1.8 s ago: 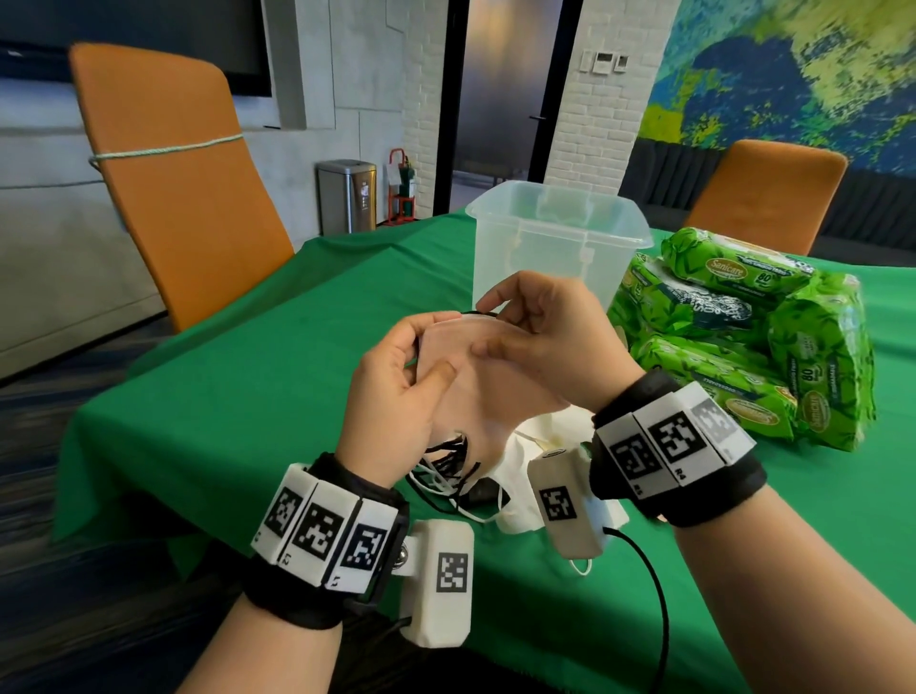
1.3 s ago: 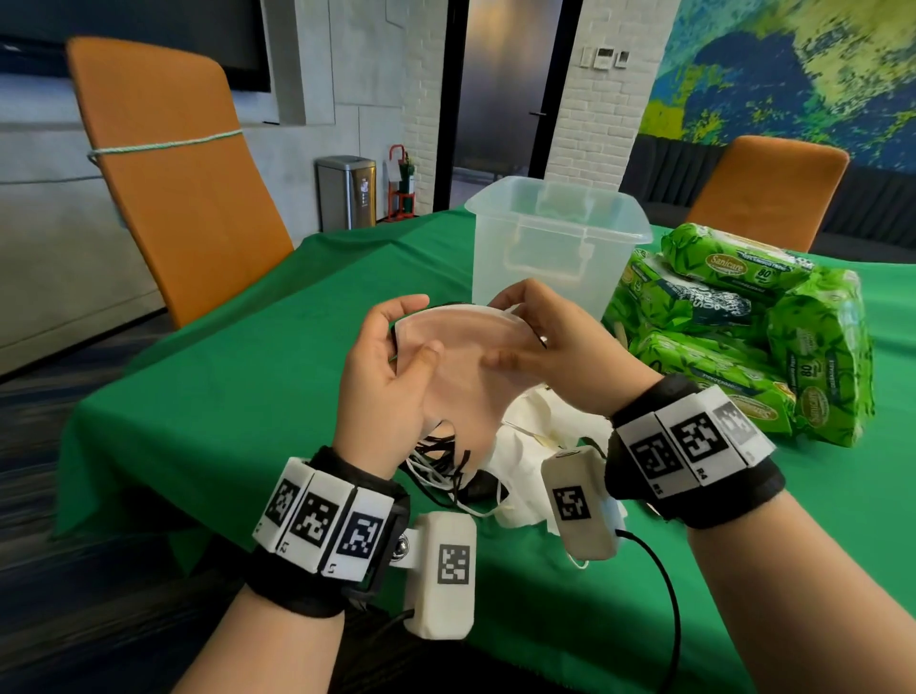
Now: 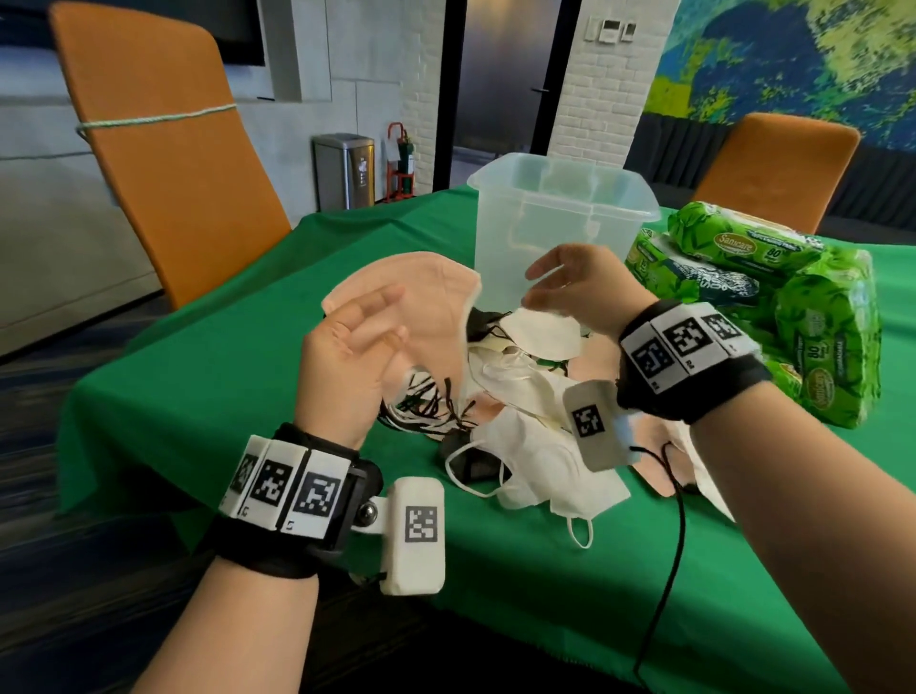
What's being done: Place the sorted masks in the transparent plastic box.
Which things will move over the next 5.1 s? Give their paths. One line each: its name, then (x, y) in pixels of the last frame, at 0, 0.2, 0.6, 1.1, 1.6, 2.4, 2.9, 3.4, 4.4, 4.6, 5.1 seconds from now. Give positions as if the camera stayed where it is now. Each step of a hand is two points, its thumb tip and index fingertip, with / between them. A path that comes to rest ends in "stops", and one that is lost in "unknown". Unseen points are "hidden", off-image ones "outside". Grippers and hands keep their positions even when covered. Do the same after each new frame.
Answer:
stack of face masks: (415, 318) (400, 307) (409, 310) (419, 310) (436, 323) (438, 324) (397, 316) (388, 318) (400, 290) (420, 297) (399, 296)
white face mask: (541, 333) (541, 333) (520, 335) (526, 269) (432, 315) (439, 318) (399, 309) (389, 308) (401, 275) (427, 285) (399, 285)
pink face mask: hidden hidden hidden hidden hidden hidden hidden (464, 323) (476, 365) (480, 380) (456, 370)
beige face mask: hidden hidden hidden hidden hidden hidden hidden hidden (545, 358) (543, 359) (523, 320)
dark grey face mask: (484, 323) (484, 323) (484, 323) (484, 323) (484, 323) (484, 323) (484, 323) (448, 307) (491, 290) hidden (487, 273)
left hand: (406, 328)/(407, 290) (396, 328)/(387, 277) (404, 335)/(403, 284) (410, 327)/(414, 276) (443, 313)/(447, 304) (437, 320)/(435, 267) (383, 318)/(392, 287) (376, 323)/(383, 289) (435, 293)/(412, 270) (487, 348)/(450, 293) (424, 331)/(426, 319)
right hand: (517, 300)/(524, 281) (527, 344)/(532, 311) (537, 360)/(514, 318) (514, 222)/(523, 210) (459, 278)/(486, 284) (455, 278)/(477, 265) (486, 326)/(490, 300) (475, 319)/(485, 327) (470, 330)/(484, 328) (471, 339)/(468, 329) (504, 300)/(512, 268)

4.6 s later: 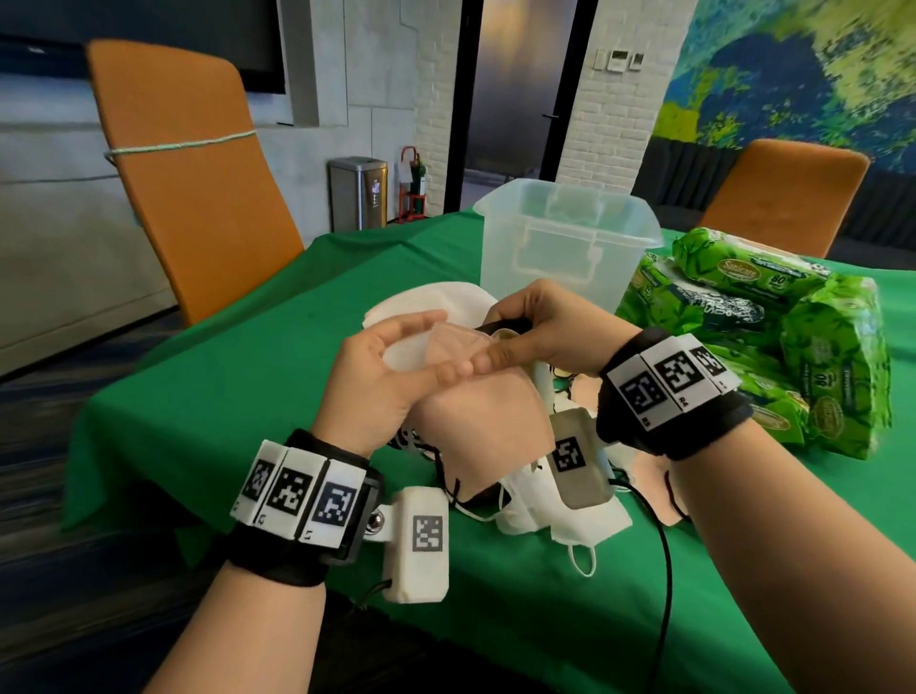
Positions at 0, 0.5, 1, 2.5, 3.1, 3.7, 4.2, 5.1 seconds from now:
stack of face masks: (422, 321) (403, 319) (387, 321) (405, 312) (404, 314) (386, 329) (384, 322) (399, 330)
white face mask: (426, 312) (400, 311) (374, 304) (393, 299) (393, 300) (376, 307) (376, 305) (398, 322)
pink face mask: (479, 403) (456, 392) (438, 377) (409, 315) (433, 334) (469, 329) hidden hidden
beige face mask: (542, 384) (524, 344) (546, 285) (467, 374) (466, 397) (489, 390) (528, 345) (496, 352)
black face mask: hidden hidden hidden hidden hidden (418, 343) (455, 377) (484, 302)
dark grey face mask: hidden (467, 314) (423, 304) (423, 290) (415, 302) (411, 305) (418, 330) hidden
left hand: (487, 372)/(452, 317) (426, 353)/(427, 342) (388, 345)/(404, 316) (445, 357)/(440, 324) (438, 365)/(425, 307) (396, 326)/(413, 309) (410, 348)/(406, 306) (414, 330)/(413, 306)
right hand: (472, 363)/(468, 353) (505, 324)/(514, 293) (554, 253)/(579, 254) (478, 332)/(478, 300) (471, 364)/(494, 352) (507, 357)/(533, 350) (533, 326)/(521, 278) (523, 321)/(502, 327)

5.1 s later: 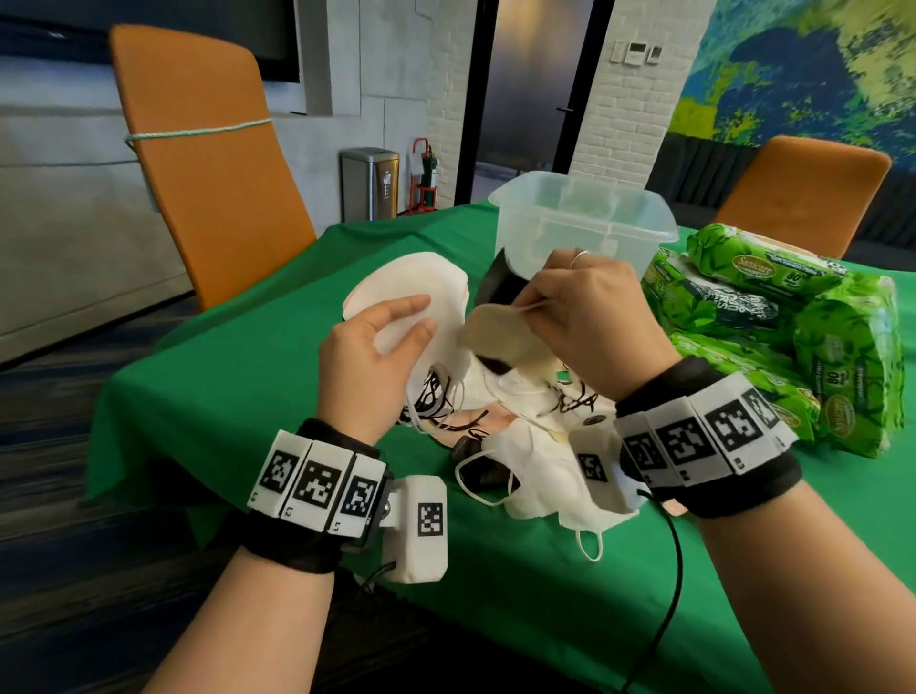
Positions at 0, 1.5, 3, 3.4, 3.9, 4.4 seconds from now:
stack of face masks: (415, 315) (413, 312) (478, 371) (476, 366) stops
white face mask: (415, 308) (406, 276) hidden hidden hidden hidden
beige face mask: (510, 339) (474, 348) (437, 316) (445, 300) (453, 297) hidden
black face mask: (499, 289) (406, 362) (485, 373) (479, 369) stops
left hand: (430, 316)/(430, 292) (400, 313)/(422, 304) (487, 346)/(481, 310) (460, 338)/(439, 265) (457, 330)/(434, 254) (451, 338)/(453, 296)
right hand: (538, 309)/(517, 315) (478, 316)/(486, 305) (473, 334)/(466, 300) (459, 319)/(475, 276) (467, 319)/(494, 310) (492, 323)/(510, 297)

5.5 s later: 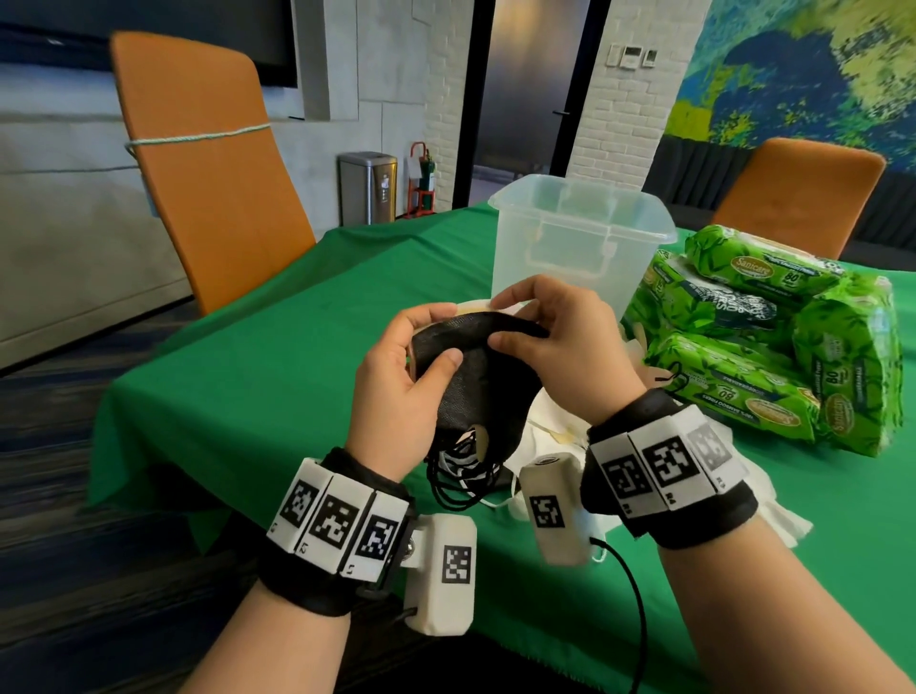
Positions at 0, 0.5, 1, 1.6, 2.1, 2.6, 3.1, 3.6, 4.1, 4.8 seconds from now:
stack of face masks: (478, 379) (476, 377) (466, 362) (469, 367) (466, 357) (461, 341) (431, 341) (434, 332) (436, 335) (431, 315)
black face mask: (478, 382) (476, 383) (469, 364) (469, 367) (466, 357) (461, 341) hidden hidden hidden hidden
dark grey face mask: hidden hidden hidden hidden hidden hidden (434, 341) (436, 332) (438, 335) (431, 304)
white face mask: hidden hidden hidden hidden hidden hidden (520, 362) (509, 363) (526, 355) (500, 356)
beige face mask: hidden hidden hidden hidden hidden hidden (543, 351) hidden hidden (574, 377)
left hand: (462, 351)/(462, 311) (462, 354)/(465, 303) (439, 336)/(435, 308) (462, 356)/(440, 300) (445, 350)/(463, 336) (451, 365)/(450, 318) (430, 358)/(437, 324) (430, 344)/(435, 313) (430, 346)/(437, 314) (474, 324)/(448, 302)
right hand: (487, 336)/(490, 306) (486, 340)/(497, 320) (487, 308)/(517, 282) (477, 350)/(472, 324) (510, 406)/(502, 360) (540, 389)/(536, 348) (558, 360)/(559, 342) (514, 363)/(509, 335) (526, 359)/(535, 344) (498, 353)/(506, 323)

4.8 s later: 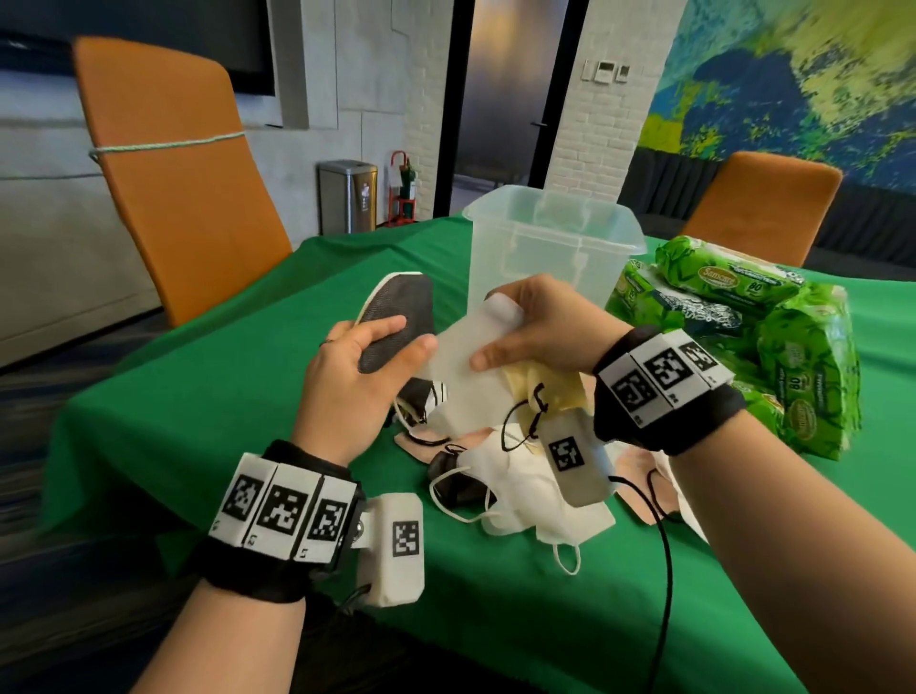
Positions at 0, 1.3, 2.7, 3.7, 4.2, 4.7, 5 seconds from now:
stack of face masks: (399, 329) (426, 349) (412, 348) (425, 348) (409, 336) (407, 330) (434, 358)
dark grey face mask: (399, 318) (407, 322) (426, 296) (446, 298) (430, 283) (422, 278) (426, 286)
white face mask: (469, 369) (429, 342) (417, 351) (429, 316) (407, 317) (405, 324) hidden
beige face mask: (544, 389) (483, 393) (483, 363) (454, 377) (464, 366) (452, 381) (461, 359)
left hand: (441, 339)/(418, 315) (458, 367)/(454, 348) (412, 355)/(420, 337) (410, 349)/(426, 336) (413, 358)/(418, 320) (365, 303)/(424, 306) (427, 368)/(433, 337)
right hand: (468, 366)/(476, 336) (444, 312)/(452, 301) (511, 344)/(526, 347) (446, 342)/(455, 334) (449, 338)/(447, 299) (460, 346)/(463, 325) (455, 320)/(458, 297)

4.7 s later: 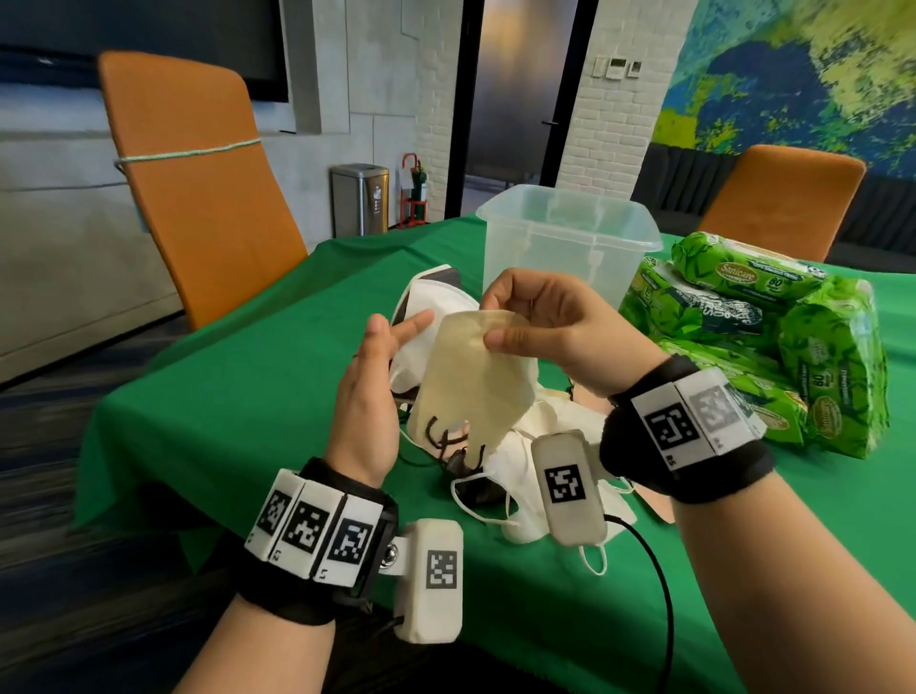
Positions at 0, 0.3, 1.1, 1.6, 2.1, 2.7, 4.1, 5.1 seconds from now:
stack of face masks: (426, 329) (452, 357) (449, 354) (432, 349) (431, 343) (462, 379) (469, 371) (474, 343)
dark grey face mask: (441, 278) (445, 285) (453, 302) (432, 349) (434, 314) hidden hidden hidden
beige face mask: (472, 379) (479, 357) (473, 369) (495, 394) (474, 374) (467, 385) (470, 371) (477, 344)
left hand: (387, 302)/(442, 305) (445, 367)/(452, 336) (431, 366)/(442, 334) (405, 311)/(445, 315) (439, 364)/(438, 328) (449, 357)/(448, 352) (452, 373)/(461, 367) (457, 363)/(476, 336)
right hand: (479, 344)/(483, 323) (473, 319)/(476, 296) (469, 351)/(487, 348) (493, 389)/(531, 378) (493, 369)/(514, 362) (475, 347)/(478, 295) (469, 406)/(493, 340) (579, 333)/(568, 327)

